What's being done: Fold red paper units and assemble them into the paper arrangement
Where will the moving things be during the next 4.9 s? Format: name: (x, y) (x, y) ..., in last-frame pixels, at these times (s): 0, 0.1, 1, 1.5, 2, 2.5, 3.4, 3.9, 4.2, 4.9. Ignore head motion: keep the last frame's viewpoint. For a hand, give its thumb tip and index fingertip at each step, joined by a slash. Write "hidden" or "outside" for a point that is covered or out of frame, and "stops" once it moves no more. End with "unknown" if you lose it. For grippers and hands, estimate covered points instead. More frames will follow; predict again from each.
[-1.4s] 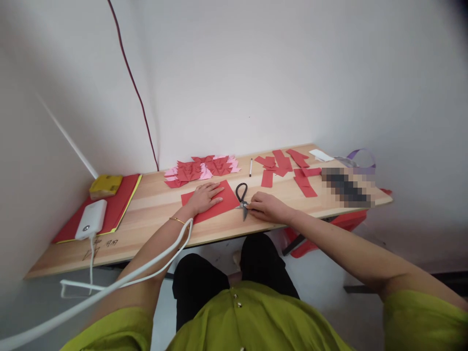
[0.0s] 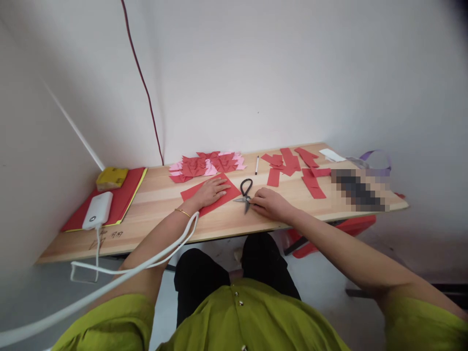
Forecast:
black-handled scissors: (246, 197) (244, 195) (255, 190) (253, 190) (241, 193) (240, 195) (236, 196) (232, 198) (231, 200) (225, 201)
right hand: (251, 206)/(249, 204) (251, 205)/(248, 203) (260, 198)/(258, 197) (258, 199)/(256, 198) (247, 203)/(245, 202) (245, 205)/(245, 204) (241, 207)/(240, 207) (238, 209)/(237, 208) (237, 210)/(237, 210) (232, 211)/(231, 211)

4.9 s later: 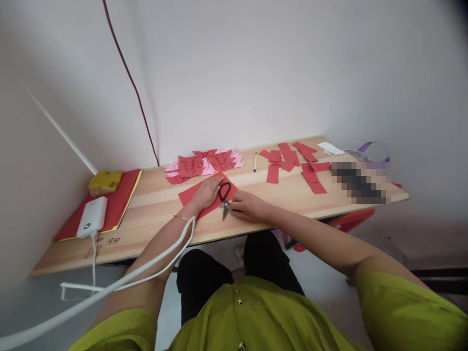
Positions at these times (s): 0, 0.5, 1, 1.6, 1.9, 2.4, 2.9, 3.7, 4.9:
black-handled scissors: (225, 201) (225, 203) (225, 205) (219, 207) (216, 209) (213, 212) (209, 214) (203, 218) (278, 183)
left hand: (221, 187)/(224, 179) (220, 185)/(222, 177) (205, 200)/(210, 194) (205, 201)/(210, 195) (205, 201)/(209, 194) (205, 201)/(209, 194) (203, 199)/(209, 193) (201, 198)/(208, 191) (210, 217)/(208, 197)
right hand: (232, 212)/(231, 211) (232, 214)/(231, 213) (232, 214)/(231, 214) (227, 217)/(227, 217) (224, 219)/(224, 218) (221, 222)/(220, 221) (216, 224)/(217, 224) (209, 229)/(212, 228) (281, 190)/(277, 188)

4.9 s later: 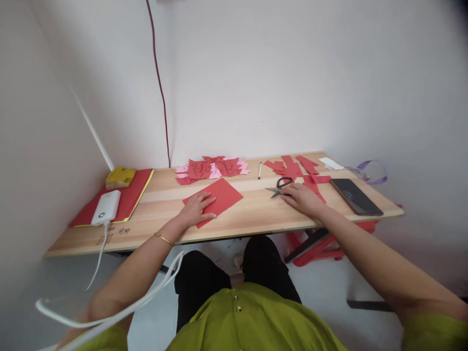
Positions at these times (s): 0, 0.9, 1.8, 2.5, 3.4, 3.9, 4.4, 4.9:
red paper sheet: (214, 202) (193, 212) (194, 217) (205, 222) (227, 209) (226, 205) (221, 194) (222, 179)
red paper sheet: hidden hidden hidden hidden (159, 213) (147, 221) stops
left hand: (215, 216)/(215, 199) (189, 216)/(179, 205) (182, 220)/(179, 217) (198, 212)/(196, 207) (148, 202)/(146, 206) (176, 201)/(175, 195) (208, 190)/(212, 186) (211, 180)/(212, 174)
right hand: (283, 197)/(279, 195) (225, 202)/(229, 201) (225, 203)/(228, 200) (223, 199)/(225, 198) (240, 190)/(238, 186) (237, 186)/(236, 180) (244, 187)/(239, 171) (235, 182)/(231, 182)

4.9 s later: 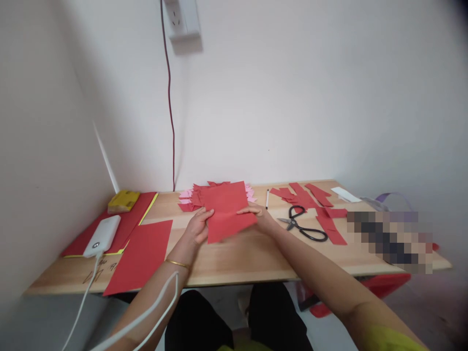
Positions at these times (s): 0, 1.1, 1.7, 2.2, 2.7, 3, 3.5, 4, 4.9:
left hand: (216, 211)/(217, 204) (218, 207)/(219, 204) (222, 208)/(222, 206) (216, 208)/(216, 209) (216, 209)/(212, 213) (217, 209)/(210, 215) (216, 208)/(214, 209) stops
right hand: (242, 215)/(238, 214) (246, 203)/(247, 197) (249, 200)/(252, 208) (247, 204)/(249, 210) (245, 205)/(245, 210) (245, 206)/(245, 211) (244, 207)/(248, 213) stops

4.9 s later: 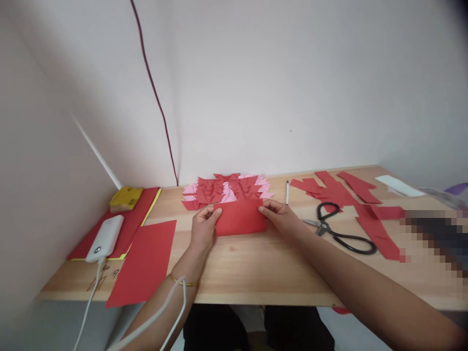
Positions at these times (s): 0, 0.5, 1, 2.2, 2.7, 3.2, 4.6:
left hand: (222, 210)/(219, 212) (222, 213)/(218, 217) (224, 213)/(221, 211) (223, 211)/(222, 212) (222, 210)/(221, 212) (220, 210)/(219, 214) (222, 212)/(217, 221)

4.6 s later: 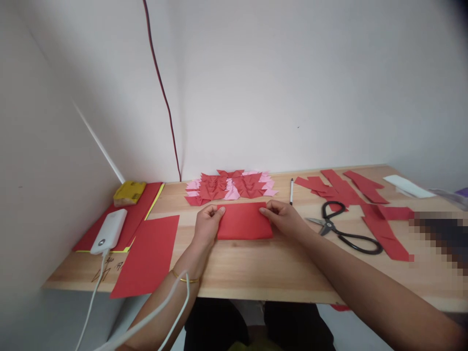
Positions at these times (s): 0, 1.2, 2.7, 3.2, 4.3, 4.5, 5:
red paper sheet: (244, 221) (248, 229) (244, 230) (243, 230) (241, 234) (249, 232) (246, 233)
left hand: (225, 208)/(220, 217) (228, 219)/(238, 216) (243, 238)/(237, 219) (235, 242)/(239, 223) (235, 268)/(230, 250) (233, 267)/(229, 249) (232, 265)/(228, 248)
right hand: (262, 209)/(272, 218) (261, 220)/(260, 213) (254, 219)/(258, 215) (256, 220)/(258, 215) (244, 217)/(247, 212) (224, 226)/(226, 218) (265, 223)/(267, 213)

